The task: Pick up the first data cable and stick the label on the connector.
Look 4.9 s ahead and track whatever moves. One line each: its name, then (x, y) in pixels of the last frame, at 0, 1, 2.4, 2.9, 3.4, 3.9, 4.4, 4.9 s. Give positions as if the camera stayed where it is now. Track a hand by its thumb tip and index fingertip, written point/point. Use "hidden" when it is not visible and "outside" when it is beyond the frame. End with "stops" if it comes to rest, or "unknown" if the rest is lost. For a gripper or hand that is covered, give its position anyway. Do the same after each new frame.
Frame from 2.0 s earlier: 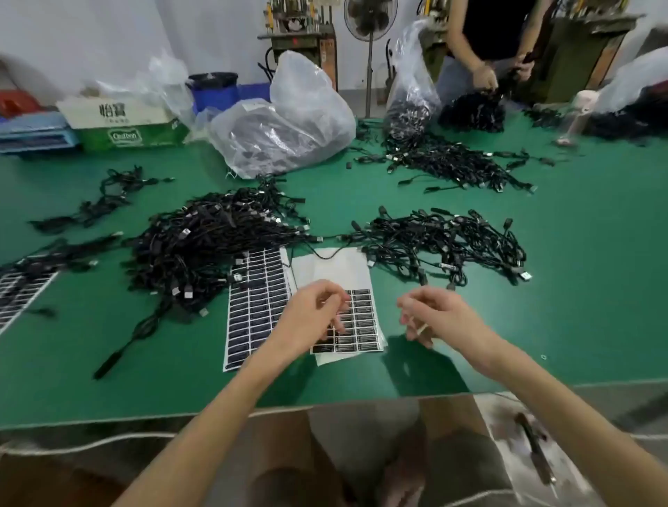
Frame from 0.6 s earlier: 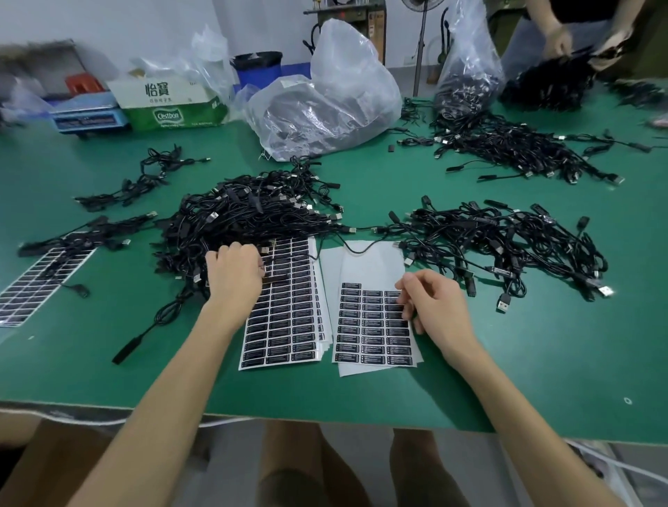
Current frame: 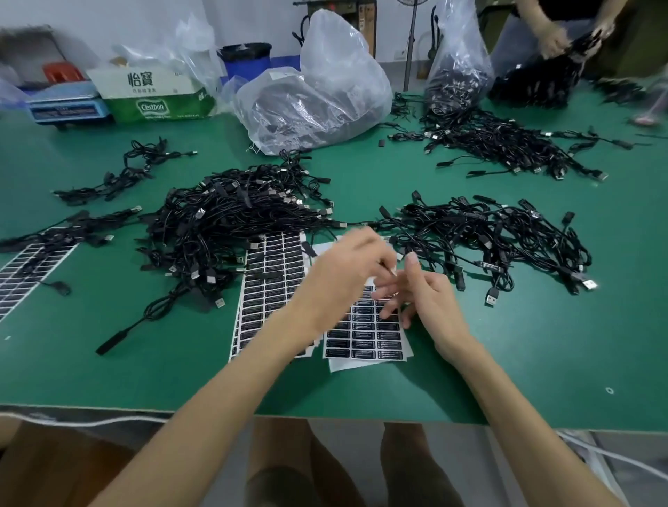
black USB data cable: (332, 251) (372, 268) (459, 302) stops
small black label sticker: (344, 280) (344, 280) (344, 280) (344, 280) (345, 280) (346, 277) (347, 274) (357, 242)
left hand: (376, 268)/(383, 271) (318, 232)/(324, 239) (355, 289)/(353, 270) (355, 289)/(351, 273) (359, 286)/(353, 276) (357, 278)/(355, 275) (353, 275)/(354, 277) (356, 233)/(359, 241)
right hand: (409, 252)/(379, 287) (398, 283)/(391, 269) (387, 281)/(382, 283) (386, 283)/(379, 282) (384, 284)/(376, 281) (385, 284)/(376, 283) (384, 285)/(375, 285) (389, 279)/(381, 286)

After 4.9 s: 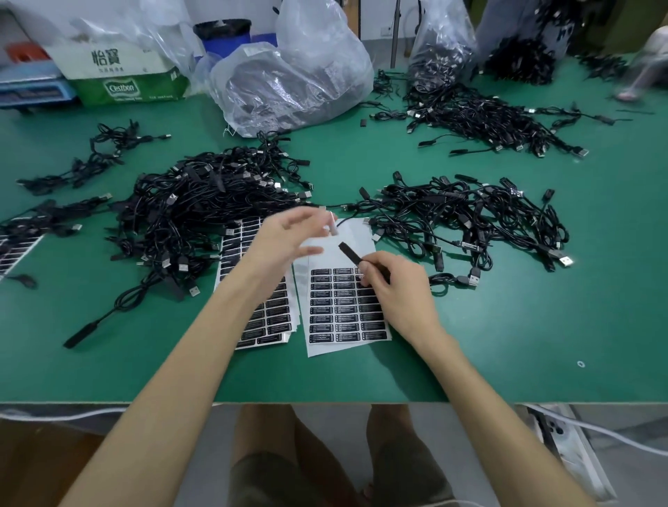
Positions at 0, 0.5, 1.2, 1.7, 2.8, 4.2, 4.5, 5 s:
black USB data cable: (438, 281) (416, 283) (418, 282) (422, 282) (419, 285) stops
small black label sticker: (332, 225) (334, 243) (335, 256) (340, 253) (338, 256) stops
left hand: (330, 215)/(334, 223) (333, 237)/(345, 244) (334, 255)/(338, 251) (331, 250)/(339, 243) (331, 251)/(341, 246) (335, 256)/(342, 251) stops
right hand: (366, 262)/(359, 269) (342, 266)/(345, 257) (349, 261)/(337, 269) (351, 259)/(347, 260) (347, 257)/(345, 266) (344, 259)/(344, 271) stops

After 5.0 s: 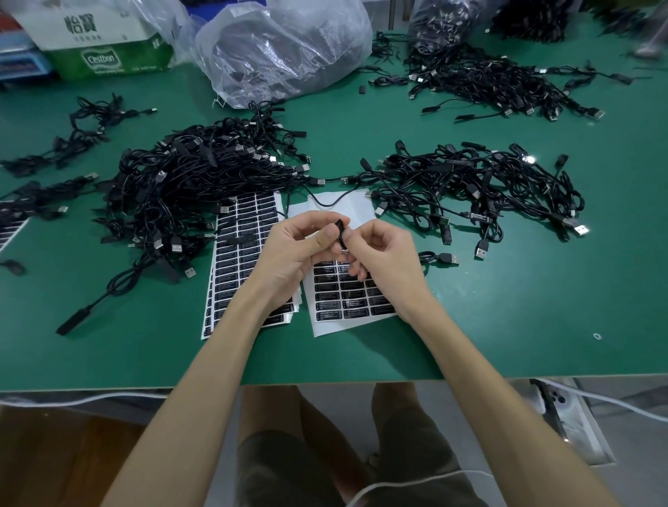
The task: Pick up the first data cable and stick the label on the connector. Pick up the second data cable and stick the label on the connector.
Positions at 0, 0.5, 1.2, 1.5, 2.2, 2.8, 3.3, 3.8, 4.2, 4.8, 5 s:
black USB data cable: (425, 259) (422, 257) (426, 257) (424, 257) (420, 253) (418, 255) (427, 252) (484, 243) (468, 235) stops
black USB data cable: hidden hidden hidden hidden hidden hidden hidden hidden hidden (214, 215) (240, 213)
left hand: (340, 232)/(347, 224) (332, 221)/(336, 219) (338, 229)/(338, 223) (339, 231)/(339, 223) (337, 225)/(347, 223) (341, 231)/(347, 225) (338, 223)/(350, 228) (360, 249)/(362, 242) (305, 201)/(306, 202) (246, 193)/(247, 193) (275, 193)/(274, 191)
right hand: (345, 232)/(351, 249) (354, 222)/(352, 246) (352, 231)/(347, 235) (351, 232)/(346, 236) (352, 235)/(341, 240) (352, 235)/(342, 241) (349, 229)/(352, 238) (414, 202)/(417, 208) (412, 201)/(410, 199) (359, 234)/(356, 231) (349, 238)/(351, 232)

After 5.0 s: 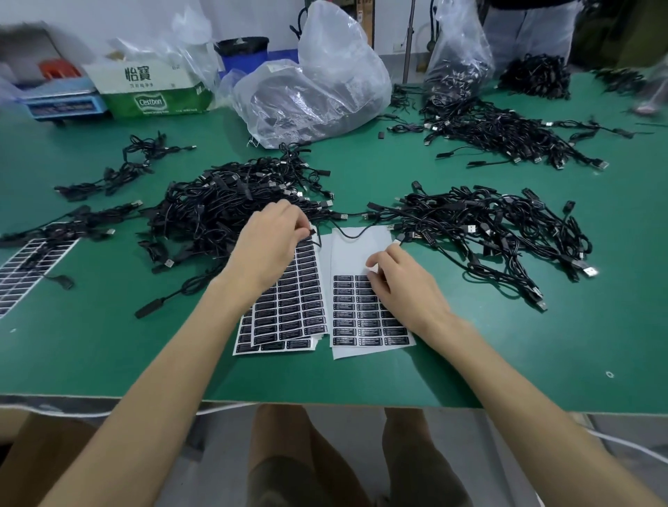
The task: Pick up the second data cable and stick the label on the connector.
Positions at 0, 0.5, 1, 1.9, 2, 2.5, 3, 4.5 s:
black USB data cable: (273, 243) (272, 266) (270, 252) (359, 283) (383, 288) (400, 327) (398, 328) (411, 339)
small black label sticker: (343, 278) (343, 278) (343, 278) (343, 278) (343, 278) (343, 278) (343, 277) (359, 269)
left hand: (305, 226)/(304, 224) (294, 261)/(304, 257) (274, 247)/(275, 259) (298, 251)/(310, 253) (322, 260)/(331, 254) (358, 282)/(357, 266) (361, 280)/(358, 270) (349, 271)/(350, 268)
right hand: (370, 270)/(371, 264) (294, 268)/(297, 256) (304, 243)/(296, 245) (391, 206)/(377, 214) (396, 203)/(380, 211) (384, 238)/(374, 250) (369, 250)/(367, 258) (357, 276)/(365, 263)

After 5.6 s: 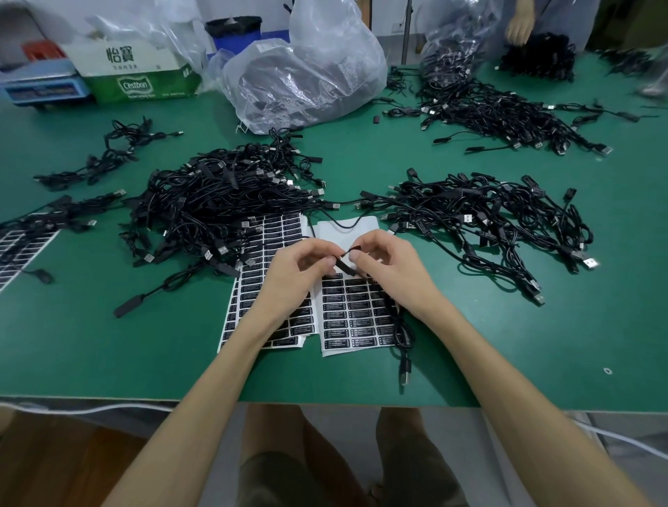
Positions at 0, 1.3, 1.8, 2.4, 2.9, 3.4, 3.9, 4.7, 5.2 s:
black USB data cable: (400, 328) (413, 334) (394, 303) (402, 306) (386, 277) (430, 258) (427, 253) stops
small black label sticker: (353, 250) (361, 232) (342, 258) (341, 259) (337, 250) (345, 252) (348, 255) (343, 262) (342, 263)
left hand: (332, 263)/(340, 254) (340, 262)/(347, 259) (317, 241)/(319, 242) (332, 259)/(335, 249) (322, 250)/(321, 242) (340, 263)/(335, 252) (344, 274)/(338, 258) stops
right hand: (353, 253)/(355, 253) (370, 242)/(357, 231) (347, 269)/(339, 253) (350, 266)/(346, 259) (350, 248)/(340, 244) (356, 251)/(352, 241) (359, 255)/(356, 246) (354, 261)/(360, 254) (354, 262)/(359, 256)

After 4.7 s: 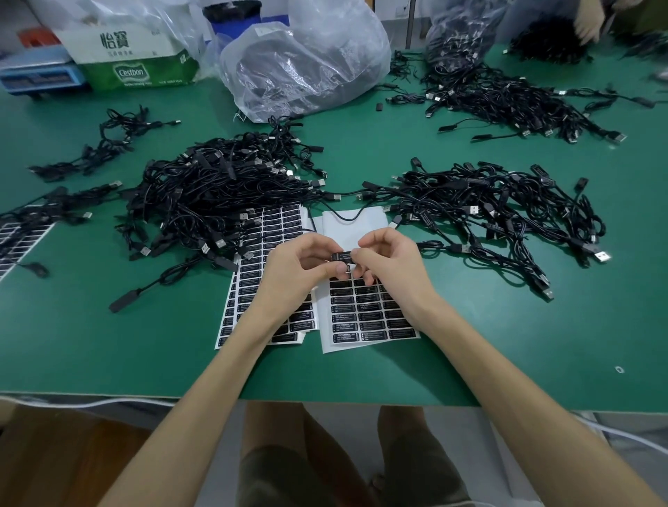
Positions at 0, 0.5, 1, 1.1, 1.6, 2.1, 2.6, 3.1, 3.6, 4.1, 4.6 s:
left hand: (345, 269)/(337, 253) (346, 268)/(337, 253) (345, 268)/(338, 253) (345, 269)/(338, 254) (344, 267)/(341, 252) (342, 264)/(339, 253) (338, 260)/(338, 256) (334, 255)/(337, 252) (345, 264)/(343, 252) (335, 250)/(337, 252) (340, 258)/(339, 251)
right hand: (355, 254)/(362, 247) (355, 256)/(361, 249) (355, 256)/(359, 250) (354, 257)/(358, 250) (352, 255)/(358, 250) (353, 254)/(356, 248) (351, 258)/(352, 251) (351, 255)/(345, 252) (363, 257)/(356, 248) (358, 260)/(354, 256) (350, 244)/(348, 253)

